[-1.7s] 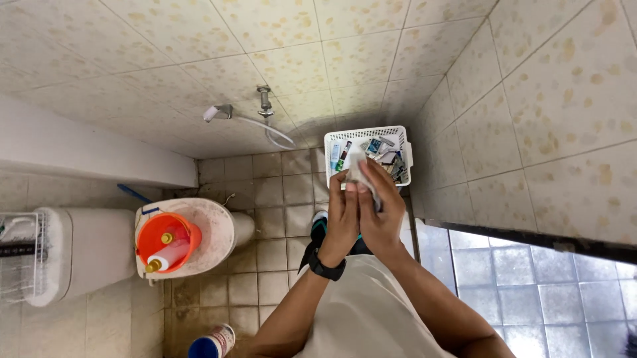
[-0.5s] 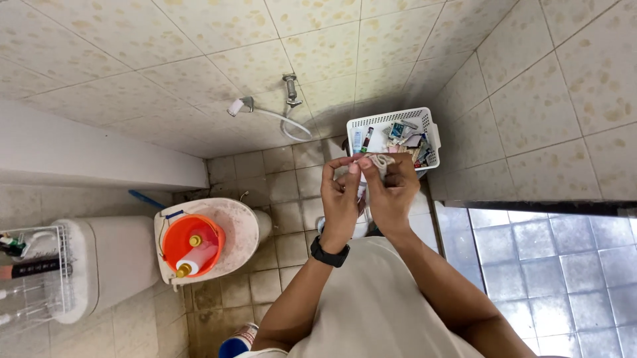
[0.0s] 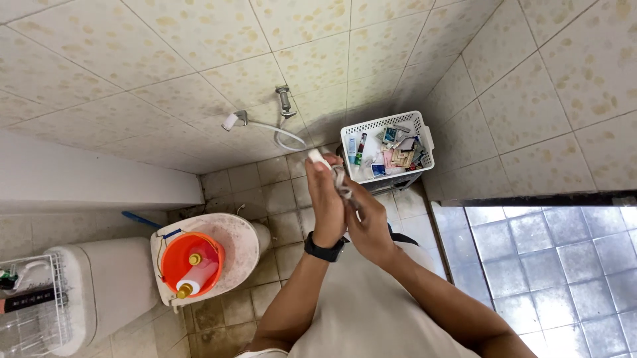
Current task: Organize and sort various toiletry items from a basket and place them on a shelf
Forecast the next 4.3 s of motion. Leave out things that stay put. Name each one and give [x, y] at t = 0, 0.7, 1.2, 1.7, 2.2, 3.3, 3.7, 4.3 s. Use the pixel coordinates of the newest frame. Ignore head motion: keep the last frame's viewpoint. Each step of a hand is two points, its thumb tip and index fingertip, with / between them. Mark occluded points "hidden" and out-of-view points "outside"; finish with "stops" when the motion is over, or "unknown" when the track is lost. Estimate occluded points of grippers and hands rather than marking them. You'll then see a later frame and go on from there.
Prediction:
white wet wipe: [341, 183] [353, 162] [393, 152] [366, 175] [355, 173] [339, 180] [371, 164] [421, 136]
small clear spray bottle with white cap: [322, 164] [338, 162] [344, 163] [339, 164] [355, 193] [309, 170] [323, 162] [392, 131]
left hand: [319, 167]/[337, 158] [345, 161]/[353, 156] [343, 158]/[341, 160] [343, 159]/[337, 155] [344, 177]/[347, 160] [311, 154]/[321, 166] [315, 142]/[326, 155] [398, 124]/[400, 130]
right hand: [346, 198]/[335, 174] [357, 174]/[353, 151] [396, 145]/[381, 142] [371, 165]/[369, 145] [358, 164]/[347, 161] [338, 182]/[332, 176] [362, 168]/[369, 173] [407, 140]/[410, 133]

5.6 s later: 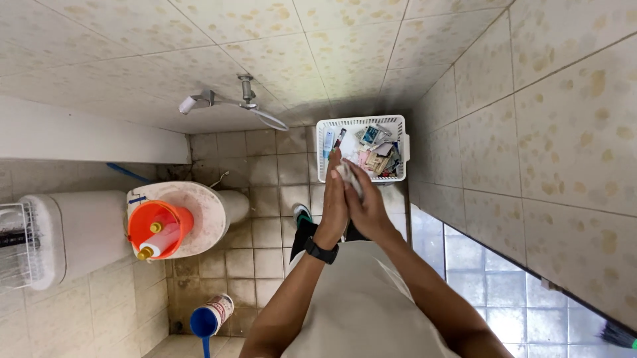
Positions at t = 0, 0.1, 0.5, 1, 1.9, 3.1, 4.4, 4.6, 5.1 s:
white wet wipe: [350, 178] [354, 172] [389, 159] [381, 151] [365, 169] [362, 143] stops
small clear spray bottle with white cap: [341, 174] [344, 169] [365, 186] [367, 187] [346, 173] [173, 280] outside outside outside
left hand: [335, 172]/[336, 148] [332, 174]/[334, 150] [365, 194]/[361, 188] [358, 185]/[367, 190] [358, 178]/[351, 166] [176, 284]/[155, 278] outside outside outside
right hand: [346, 185]/[341, 167] [346, 180]/[341, 168] [374, 150]/[371, 154] [393, 136]/[375, 160] [365, 152]/[354, 159] [192, 279]/[174, 272] outside outside outside

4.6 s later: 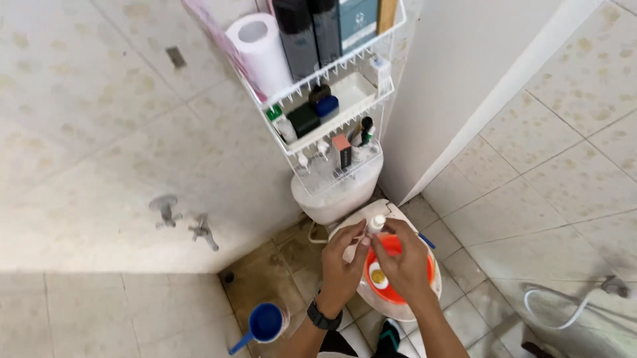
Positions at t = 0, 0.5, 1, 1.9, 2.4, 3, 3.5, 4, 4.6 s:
small clear spray bottle with white cap: [374, 226] [371, 116] [359, 111] hidden hidden hidden hidden hidden hidden
left hand: [367, 240]/[368, 223] [337, 153]/[328, 124] [338, 157]/[326, 130] [339, 162]/[330, 136] [412, 309]/[399, 311] unknown
right hand: [373, 238]/[381, 224] [359, 120]/[374, 113] [350, 110]/[358, 100] [360, 112]/[363, 101] [383, 303]/[383, 293] outside outside outside outside

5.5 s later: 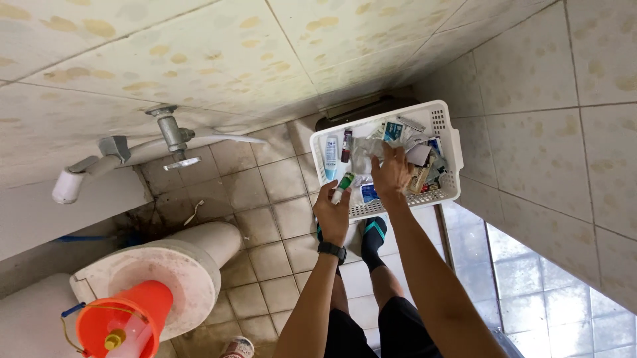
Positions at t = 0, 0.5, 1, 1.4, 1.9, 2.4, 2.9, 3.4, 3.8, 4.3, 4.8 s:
white wet wipe: [368, 152] [391, 159] [444, 309] outside hidden outside outside outside outside outside outside
small green bottle with white cap: [342, 187] [346, 196] [386, 259] outside outside outside outside outside outside outside outside
left hand: [346, 189]/[337, 181] [351, 199]/[344, 190] [401, 281]/[391, 274] outside outside outside outside outside outside outside outside
right hand: [376, 159]/[382, 148] [405, 172]/[406, 173] [428, 327]/[430, 313] outside outside outside outside outside outside outside outside

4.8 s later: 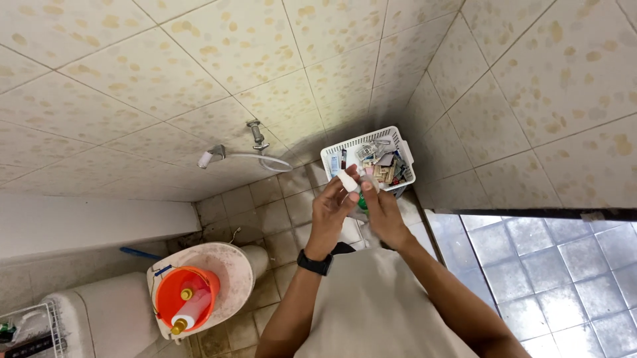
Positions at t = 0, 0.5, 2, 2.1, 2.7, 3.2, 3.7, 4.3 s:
white wet wipe: [370, 185] [382, 180] [355, 202] [351, 196] [330, 181] [327, 174] [324, 202] [351, 161]
small green bottle with white cap: [354, 190] [346, 187] [336, 188] [333, 189] [325, 201] [310, 191] [305, 186] [336, 179]
left hand: [358, 192]/[357, 174] [357, 190]/[346, 175] [345, 196]/[332, 177] [343, 197]/[328, 180] [332, 208]/[317, 189] [314, 200]/[304, 181] [312, 193]/[303, 175] [345, 185]/[336, 183]
right hand: [369, 180]/[361, 211] [366, 181]/[369, 179] [355, 192]/[345, 206] [349, 200]/[339, 200] [331, 185]/[333, 189] [326, 193]/[321, 196] [325, 197]/[323, 200] [354, 182]/[348, 181]

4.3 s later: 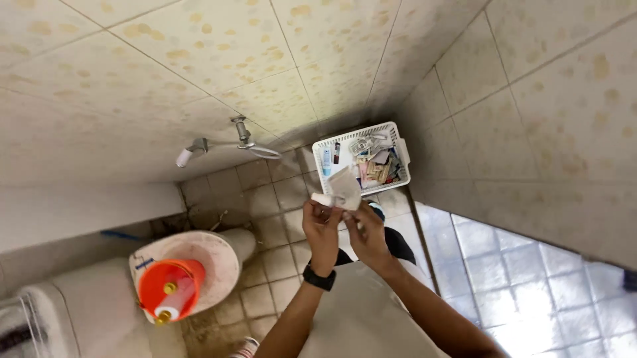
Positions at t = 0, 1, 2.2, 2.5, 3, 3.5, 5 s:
white wet wipe: [344, 188] [382, 179] [360, 201] [358, 196] [371, 216] [368, 184] hidden
small green bottle with white cap: [327, 200] [367, 182] [363, 217] [367, 216] [373, 226] [355, 216] outside
left hand: [336, 207]/[327, 205] [365, 177]/[354, 174] [382, 203]/[380, 206] [375, 214]/[368, 211] [374, 231]/[370, 218] [362, 217]/[350, 209] outside
right hand: [347, 212]/[340, 212] [385, 186]/[382, 187] [372, 198]/[372, 193] [368, 203]/[370, 199] [376, 210]/[374, 217] [367, 175]/[366, 174] outside

